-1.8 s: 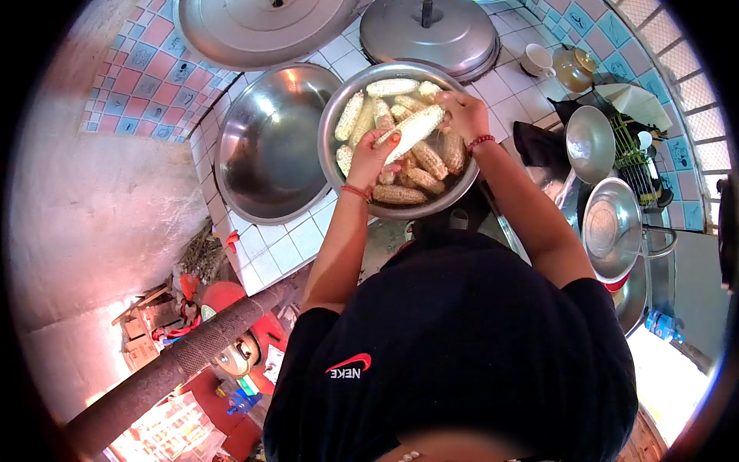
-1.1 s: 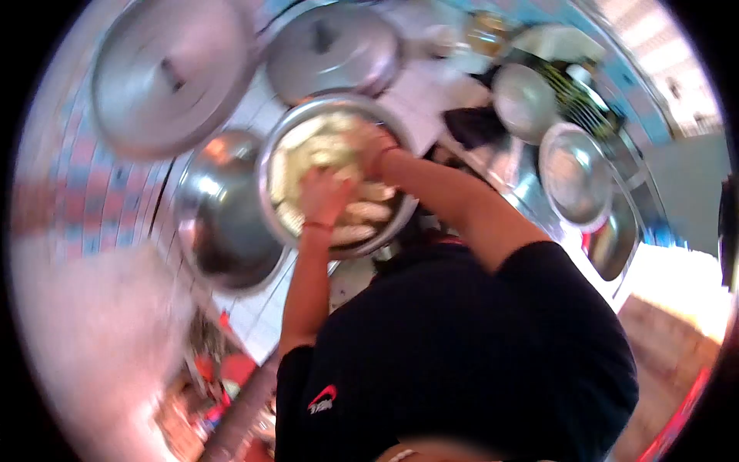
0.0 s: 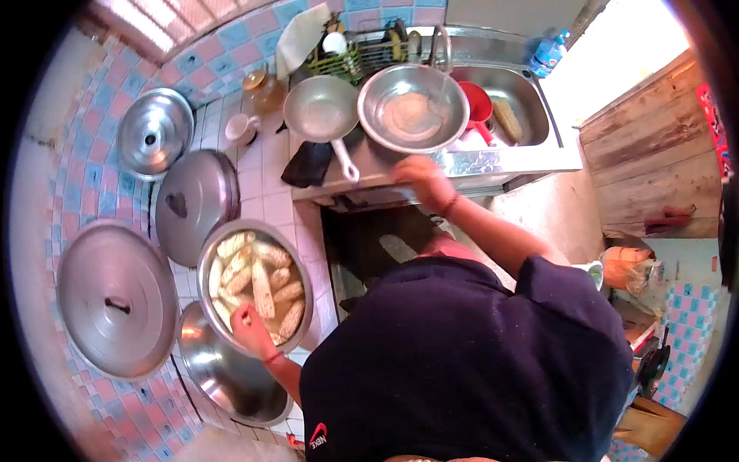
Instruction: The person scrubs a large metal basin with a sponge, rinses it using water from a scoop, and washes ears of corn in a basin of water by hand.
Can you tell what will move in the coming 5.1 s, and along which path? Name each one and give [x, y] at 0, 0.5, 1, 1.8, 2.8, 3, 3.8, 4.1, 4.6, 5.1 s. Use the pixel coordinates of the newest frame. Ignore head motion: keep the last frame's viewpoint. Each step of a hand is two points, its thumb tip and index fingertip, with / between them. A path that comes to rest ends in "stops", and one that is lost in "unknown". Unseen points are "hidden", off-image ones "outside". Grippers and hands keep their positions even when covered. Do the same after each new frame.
smaller shiny metal basin: [412, 109] [412, 109] [413, 108] [458, 103] [480, 120] [478, 116] [477, 112] [482, 108] [471, 113] [471, 113]
red plastic water scoop: [475, 106] [470, 105] [524, 95] [579, 135] stops
curved metal faucet spout: [442, 42] [442, 42] [442, 42] [442, 42] [462, 38] [478, 38] [477, 34] [467, 38] [452, 37] [452, 37]
left hand: [250, 307]/[247, 304] [417, 155]/[418, 159] [423, 140]/[424, 143] [461, 133]/[461, 134] [480, 62]/[469, 59] [501, 59]/[491, 59] [501, 64]/[488, 59] [480, 69]/[472, 60] [422, 98]/[403, 85] [315, 218]/[306, 214]
right hand: [411, 180]/[399, 182] [482, 134]/[484, 134] [562, 120]/[561, 108] [595, 156]/[601, 151] [516, 128]/[513, 123] [510, 125]/[508, 121] [509, 118]/[514, 111] [502, 121]/[499, 109] [474, 132]/[467, 131] [343, 143]/[350, 147]

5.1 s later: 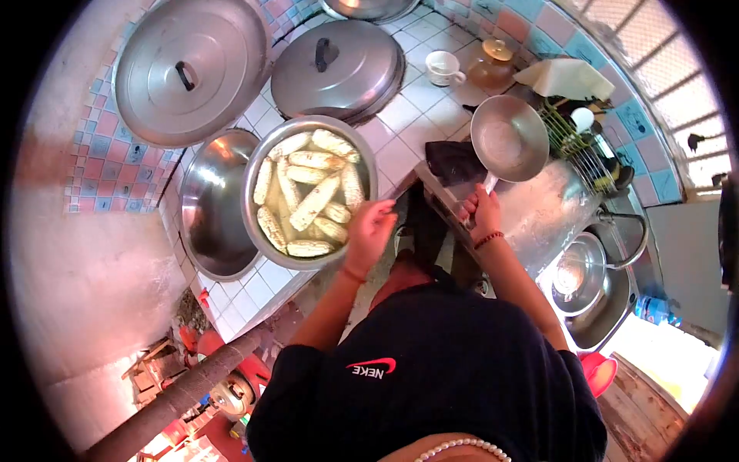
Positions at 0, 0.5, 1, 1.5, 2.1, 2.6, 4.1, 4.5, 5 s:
large metal basin: [309, 192] [318, 195] [315, 194] [346, 192] [470, 189] [479, 195] stops
metal pan with long handle: [509, 139] [417, 109] [362, 90] stops
long pale ear of corn: [314, 202] [314, 202] [314, 202] [314, 202] [314, 202] [314, 202] [495, 212] [510, 216] [511, 195]
left hand: [390, 214]/[388, 202] [243, 225]/[245, 224] [248, 226]/[251, 221] [244, 208]/[251, 200] [367, 101]/[382, 105] [426, 103]/[434, 111] [490, 206]/[489, 203] [498, 221]/[500, 214] [498, 202]/[493, 198]
right hand: [479, 184]/[480, 193] [419, 163]/[420, 168] [365, 140]/[361, 145] [437, 147]/[424, 149] [572, 251]/[570, 233] [543, 267]/[539, 259] [496, 216]/[500, 219] [541, 215]/[529, 212] [538, 181]/[531, 183]

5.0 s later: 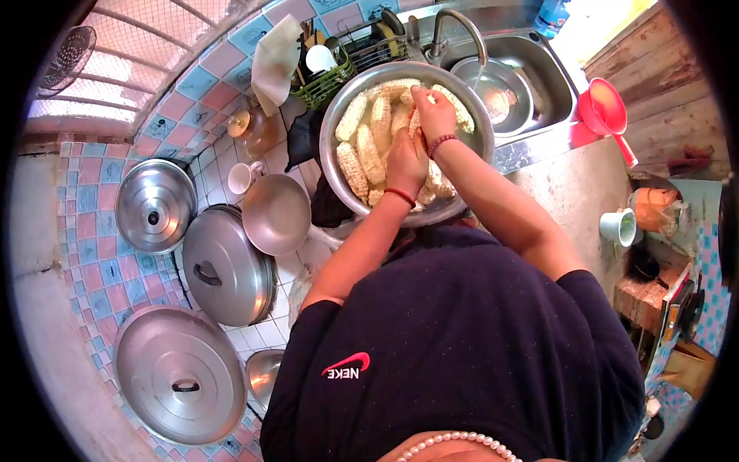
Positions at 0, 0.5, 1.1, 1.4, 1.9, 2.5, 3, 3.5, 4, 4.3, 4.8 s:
long pale ear of corn: [417, 118] [419, 136] [421, 131] [411, 119] [407, 122] [395, 126] [420, 134] [428, 140] [424, 116] [446, 113] [521, 79]
left hand: [420, 130]/[414, 134] [430, 150]/[412, 144] [420, 134]/[413, 128] [400, 122]/[406, 112] [389, 113]/[403, 106] [380, 121]/[397, 115] [403, 126]/[409, 124] [422, 146]/[422, 127] [426, 122]/[420, 93] [382, 110]/[378, 94] [400, 108]/[397, 95]
right hand: [412, 90]/[412, 96] [441, 122]/[444, 126] [434, 140]/[438, 137] [401, 132]/[415, 112] [415, 136]/[427, 149] [430, 145]/[422, 142] [434, 138]/[431, 122] [444, 149]/[443, 137] [432, 139]/[426, 108] [445, 137]/[438, 109] [511, 93]/[519, 84]

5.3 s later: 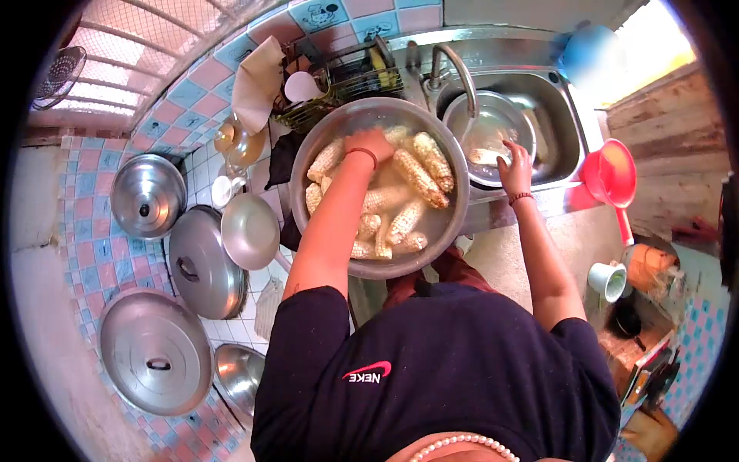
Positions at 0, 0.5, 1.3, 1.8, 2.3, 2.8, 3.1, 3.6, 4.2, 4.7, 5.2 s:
pale ear of corn: [390, 136] [367, 142] [400, 152] [373, 132] [382, 145] [392, 161] [384, 159] [408, 156] [411, 165] [491, 155] [488, 150]
left hand: [392, 147]/[378, 132] [354, 141]/[372, 138] [378, 172]/[386, 172] [373, 141]/[360, 130] [393, 138]/[387, 138] [381, 156]/[392, 145] [357, 171]/[381, 173] [374, 180]/[378, 187] [398, 181]/[403, 195] [369, 196]/[369, 187] [398, 160]/[393, 157]
right hand: [499, 159]/[505, 142] [382, 126]/[378, 114] [386, 135]/[391, 138] [390, 151]/[395, 137] [396, 179]/[399, 172] [396, 167]/[412, 148] [383, 163]/[390, 139] [414, 158]/[414, 151] [425, 182]/[435, 175] [508, 171]/[516, 158] [453, 171]/[447, 162]

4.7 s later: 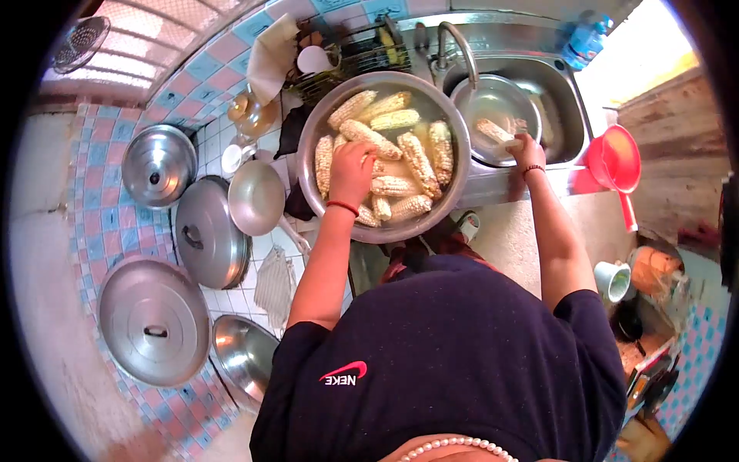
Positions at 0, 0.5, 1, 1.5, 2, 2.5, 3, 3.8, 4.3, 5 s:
short yellowish ear of corn: [394, 119] [392, 114] [390, 110] [407, 108] [389, 114] [392, 146] [393, 138] [398, 133] [387, 149] [386, 139]
left hand: [372, 156]/[372, 149] [403, 130]/[399, 128] [385, 121]/[394, 111] [393, 119]/[407, 137] [383, 129]/[387, 138] [377, 120]/[385, 124] [376, 139]/[386, 139] [346, 140]/[357, 143] [370, 138]/[367, 140] [365, 134]/[365, 136]
right hand: [511, 147]/[519, 136] [453, 134]/[447, 126] [410, 110]/[408, 94] [416, 91]/[414, 93] [408, 122]/[407, 113] [399, 128]/[392, 120] [408, 118]/[405, 101] [419, 118]/[416, 104] [408, 129]/[406, 123] [408, 135]/[401, 132]

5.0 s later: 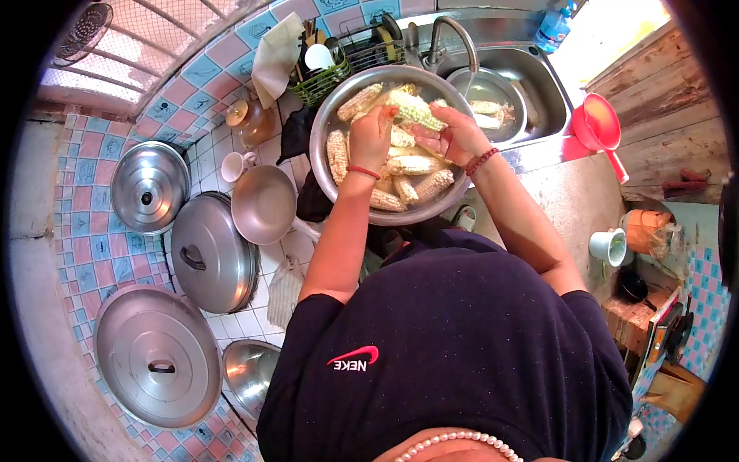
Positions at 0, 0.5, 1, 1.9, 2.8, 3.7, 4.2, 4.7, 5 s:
short yellowish ear of corn: [416, 111] [410, 115] [422, 105] hidden [433, 123] [479, 102] stops
tapered pale ear of corn: [359, 102] [359, 102] [359, 102] [359, 102] [359, 102] [372, 95] [386, 118] [391, 96] [388, 102]
left hand: [395, 108]/[390, 115] [407, 120]/[403, 120] [391, 114]/[394, 120] [379, 129]/[376, 126] [384, 129]/[390, 120] [373, 95]/[365, 86] [371, 97]/[397, 108] [378, 109]/[386, 111] [367, 108]/[386, 115]
right hand: [434, 107]/[425, 108] [426, 112]/[415, 103] [434, 109]/[420, 98] [404, 136]/[404, 128] [445, 126]/[448, 114] [452, 106]/[447, 97] [381, 90]/[380, 89] [388, 113]/[392, 122] [398, 120]/[405, 130]

